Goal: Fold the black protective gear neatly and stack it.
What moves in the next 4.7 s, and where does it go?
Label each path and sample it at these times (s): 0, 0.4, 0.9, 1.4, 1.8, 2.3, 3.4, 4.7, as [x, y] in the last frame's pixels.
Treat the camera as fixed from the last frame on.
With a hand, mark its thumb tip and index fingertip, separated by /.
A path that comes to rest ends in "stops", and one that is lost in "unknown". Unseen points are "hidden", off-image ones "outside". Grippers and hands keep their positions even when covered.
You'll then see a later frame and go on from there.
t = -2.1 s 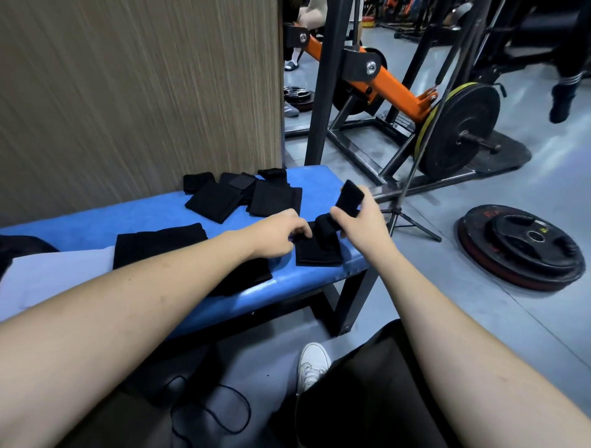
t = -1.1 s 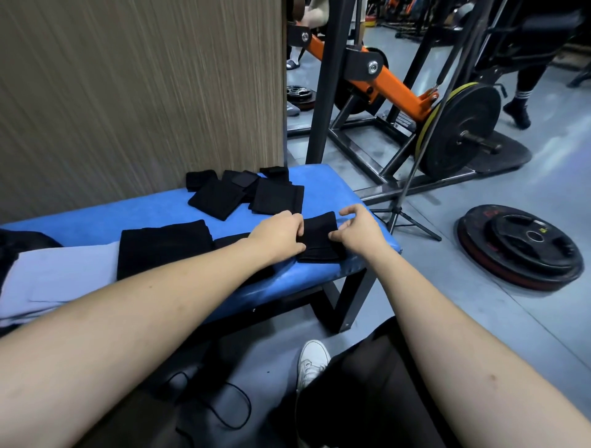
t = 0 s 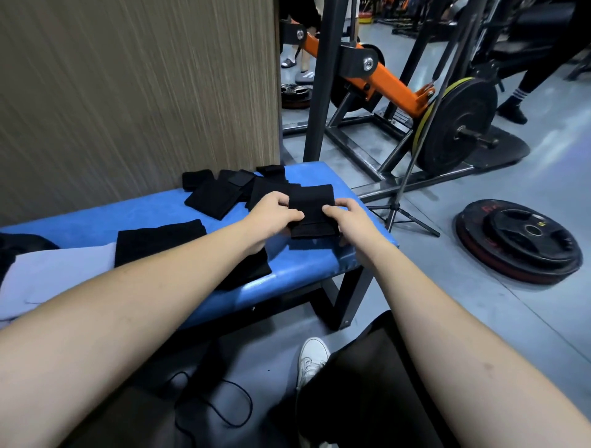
black wrist wrap: [311, 211] [274, 218] [250, 247] [248, 253] stops
black wrist wrap: [268, 186] [268, 186] [268, 186] [268, 186] [266, 194] [289, 217] [294, 217] [313, 227]
left hand: [306, 216]/[296, 211] [260, 227]/[255, 199] [233, 239]/[231, 226] [251, 203]/[244, 189] [264, 201]/[252, 185] [272, 209]/[282, 214] [268, 205]/[291, 211] [280, 224]/[289, 226]
right hand: [325, 208]/[328, 208] [280, 222]/[288, 211] [246, 235]/[260, 230] [292, 202]/[306, 203] [291, 196]/[297, 208] [327, 211]/[301, 193] [328, 211]/[319, 200] [342, 225]/[338, 215]

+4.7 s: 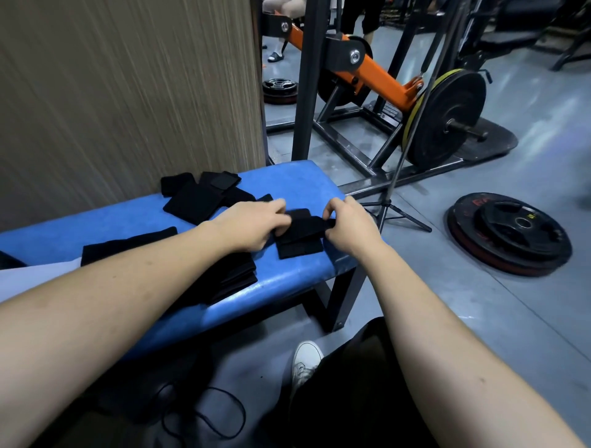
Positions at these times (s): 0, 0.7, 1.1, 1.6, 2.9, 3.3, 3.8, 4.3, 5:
black wrist wrap: [299, 233] [301, 237] [312, 214] [307, 235] [230, 255] stops
black wrist wrap: [242, 197] [242, 197] [242, 197] [242, 197] [242, 197] [225, 213] [242, 214] [288, 224] [296, 230]
left hand: [265, 229]/[275, 231] [292, 234]/[311, 215] [307, 208]/[302, 199] [281, 220]/[293, 214] [214, 247]/[207, 229] [213, 220]/[210, 216] [244, 212]/[237, 213] [287, 227]/[307, 206] [294, 225]/[292, 215]
right hand: [331, 228]/[327, 218] [334, 230]/[328, 213] [325, 211]/[321, 200] [315, 227]/[320, 211] [216, 246]/[236, 229] [260, 210]/[267, 213] [274, 212]/[285, 217] [328, 216]/[316, 205] [317, 217]/[317, 219]

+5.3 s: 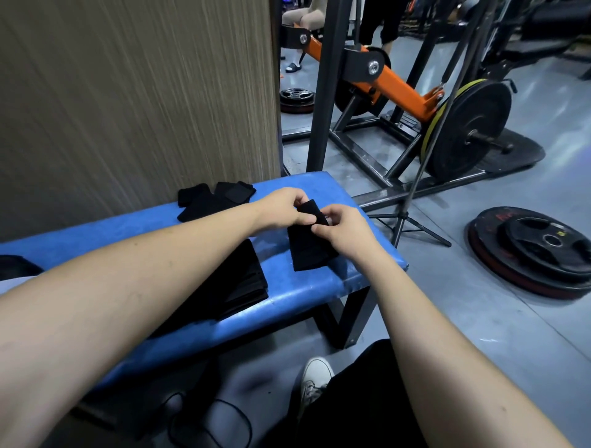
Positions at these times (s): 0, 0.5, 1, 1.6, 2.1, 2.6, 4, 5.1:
black wrist wrap: [310, 239] [301, 227] [237, 254] [229, 266] stops
left hand: [315, 219]/[309, 212] [297, 221]/[292, 210] [229, 251]/[227, 240] [221, 255]/[224, 237] [216, 241]/[220, 232] [217, 244]/[220, 235] [216, 233]/[187, 191] [173, 198]/[189, 202]
right hand: [311, 226]/[315, 222] [310, 220]/[319, 208] [245, 238]/[252, 231] [234, 250]/[240, 243] [241, 242]/[243, 233] [236, 252]/[241, 239] [242, 207]/[243, 205] [225, 218]/[218, 202]

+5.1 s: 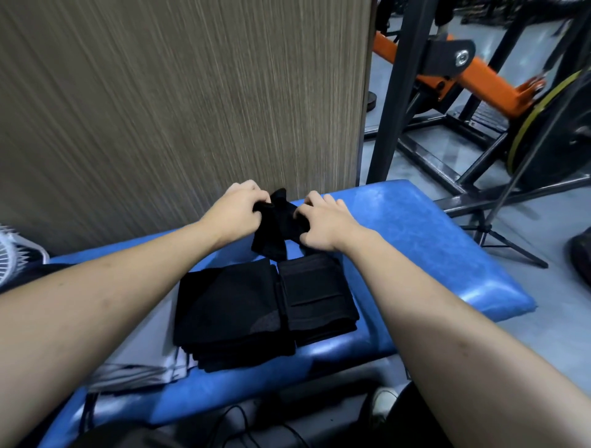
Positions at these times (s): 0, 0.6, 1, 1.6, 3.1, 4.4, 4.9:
black wrist wrap: [272, 227] [300, 216] [381, 203] [393, 242] [337, 254] [310, 281] [310, 281]
black wrist wrap: [297, 225] [297, 225] [297, 225] [297, 225] hidden [297, 221] [344, 244]
left hand: [252, 211]/[269, 217] [261, 196]/[291, 196] [366, 197]/[371, 177] [381, 229]/[372, 216] [324, 249]/[325, 231] [291, 236]/[286, 222] [313, 240]/[337, 231]
right hand: [303, 234]/[294, 215] [307, 191]/[311, 193] [379, 183]/[390, 197] [423, 255]/[431, 244] [354, 252]/[355, 238] [311, 226]/[302, 199] [367, 226]/[340, 214]

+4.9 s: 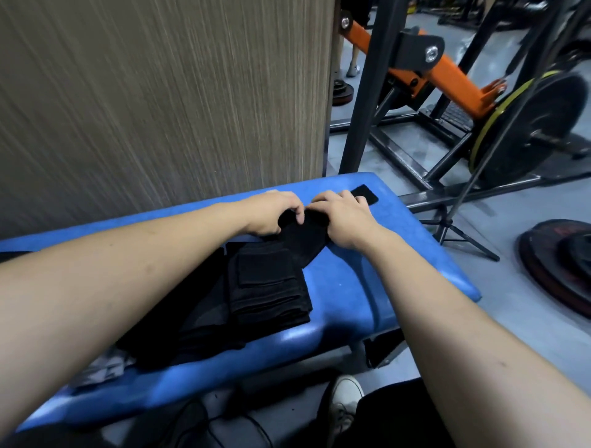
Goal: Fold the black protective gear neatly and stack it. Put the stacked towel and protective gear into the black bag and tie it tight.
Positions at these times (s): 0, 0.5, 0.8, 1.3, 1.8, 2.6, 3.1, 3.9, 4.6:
black wrist wrap: [305, 235] [316, 230] [311, 224] [309, 221] [324, 217] [312, 207] [304, 223] [247, 296] [105, 385]
stack of folded lavender towels: [102, 368] [102, 368] [102, 368] [102, 368] [102, 368] [102, 368] [102, 368] [102, 368] [27, 339]
left hand: [275, 230]/[299, 222] [325, 224]/[317, 222] [304, 217]/[306, 208] [282, 215]/[289, 204] [307, 222]/[298, 217] [302, 190]/[299, 183] [274, 199]/[268, 184] [244, 262]/[248, 244] [68, 329]/[78, 311]
right hand: [330, 218]/[304, 205] [329, 234]/[328, 210] [331, 235]/[331, 214] [329, 220]/[331, 209] [320, 226]/[326, 208] [315, 201]/[319, 191] [317, 192]/[337, 190] [275, 253]/[293, 246] [159, 255]/[161, 235]

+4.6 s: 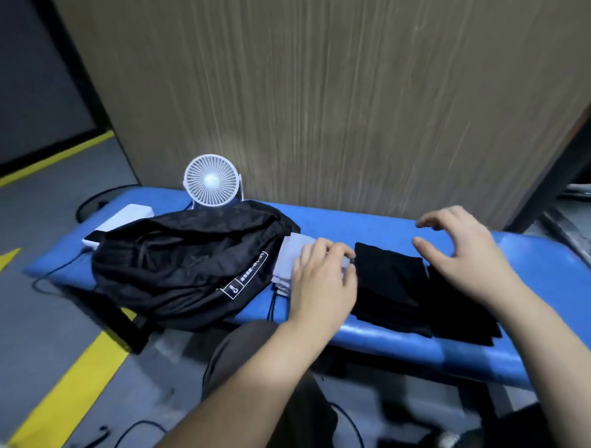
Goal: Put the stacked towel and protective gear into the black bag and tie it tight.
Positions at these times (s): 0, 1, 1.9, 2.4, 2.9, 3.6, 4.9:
stack of folded lavender towels: [300, 263] [283, 297] [158, 220] [165, 260] [182, 250] [181, 258] [153, 278]
black drawstring bag: [189, 263] [189, 263] [189, 263] [189, 263] [189, 263] [189, 263] [217, 270]
left hand: [349, 266]/[351, 258] [279, 292]/[268, 283] [144, 224]/[152, 212] [154, 255]/[150, 259] [174, 262]/[174, 249] [181, 236]/[169, 219] [186, 258]/[188, 269]
right hand: [416, 243]/[418, 231] [277, 293]/[295, 277] [167, 224]/[171, 211] [174, 256]/[193, 252] [182, 259]/[211, 215] [188, 239]/[214, 230] [222, 268]/[232, 237]

